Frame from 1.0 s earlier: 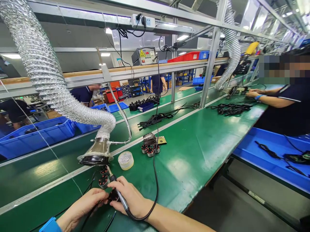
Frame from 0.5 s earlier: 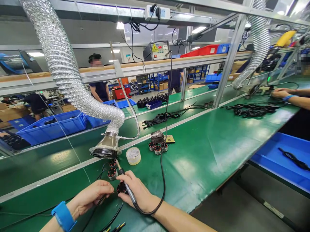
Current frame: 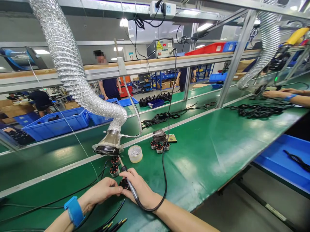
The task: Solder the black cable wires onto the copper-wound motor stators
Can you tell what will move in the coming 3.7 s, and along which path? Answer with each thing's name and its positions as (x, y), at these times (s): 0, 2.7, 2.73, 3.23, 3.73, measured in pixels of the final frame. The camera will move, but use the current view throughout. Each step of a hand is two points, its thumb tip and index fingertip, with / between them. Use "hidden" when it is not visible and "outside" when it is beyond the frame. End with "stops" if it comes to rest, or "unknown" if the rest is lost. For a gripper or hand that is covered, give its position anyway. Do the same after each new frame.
soldering iron: (130, 184) (125, 178) (126, 178) (132, 176) (152, 163)
copper-wound motor stator: (124, 184) (118, 172) stops
black cable with controller box: (87, 217) (15, 228) (16, 225) (37, 220) (37, 220)
left hand: (125, 187)/(116, 194) (103, 187)/(100, 183) (103, 192)/(98, 188) (88, 183)/(87, 183) (103, 207)/(106, 217)
right hand: (123, 193)/(119, 176) (118, 177)/(121, 167) (118, 177)/(121, 167) (125, 172)/(124, 164) (150, 157)/(145, 152)

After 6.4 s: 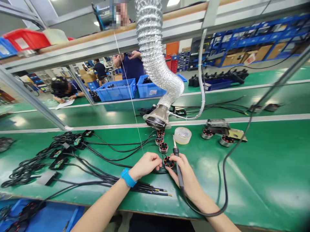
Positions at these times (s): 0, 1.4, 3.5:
black cable with controller box: (121, 166) (117, 165) (145, 157)
bundle of black cables with controller boxes: (174, 111) (174, 111) (137, 113)
left hand: (164, 160)/(162, 168) (169, 157)/(166, 162) (127, 118)/(128, 115)

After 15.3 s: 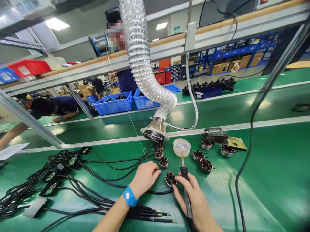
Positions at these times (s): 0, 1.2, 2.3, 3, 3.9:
soldering iron: (186, 190) (181, 185) (175, 179) (179, 180) (177, 183)
copper-wound motor stator: (170, 180) (169, 178) (164, 175) (170, 176) (170, 179)
black cable with controller box: (119, 186) (125, 180) (88, 193) (128, 184) hidden
left hand: (159, 170)/(157, 171) (168, 174)/(164, 182) (158, 167)/(160, 169) (162, 174)/(160, 185) unknown
right hand: (178, 184)/(175, 176) (172, 181)/(169, 172) (165, 178)/(166, 167) (167, 175)/(166, 171) (167, 177)/(169, 175)

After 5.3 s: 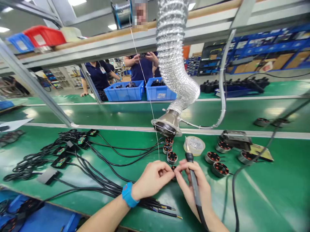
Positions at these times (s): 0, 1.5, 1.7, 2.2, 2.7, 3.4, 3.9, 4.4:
soldering iron: (194, 179) (213, 186) (212, 186) (212, 185) (213, 186) (201, 183) (186, 176) (184, 177)
left hand: (175, 174)/(173, 179) (169, 166)/(168, 169) (168, 166)/(168, 169) (169, 166)/(168, 170) (169, 166)/(168, 170) (169, 166)/(168, 169) (169, 166)/(169, 172) (168, 169)/(168, 173)
right hand: (178, 172)/(181, 169) (198, 173)/(188, 171) (197, 173)/(187, 171) (197, 173)/(187, 171) (199, 173)/(189, 171) (188, 170)/(182, 163) (178, 167)/(174, 155) (177, 170)/(171, 159)

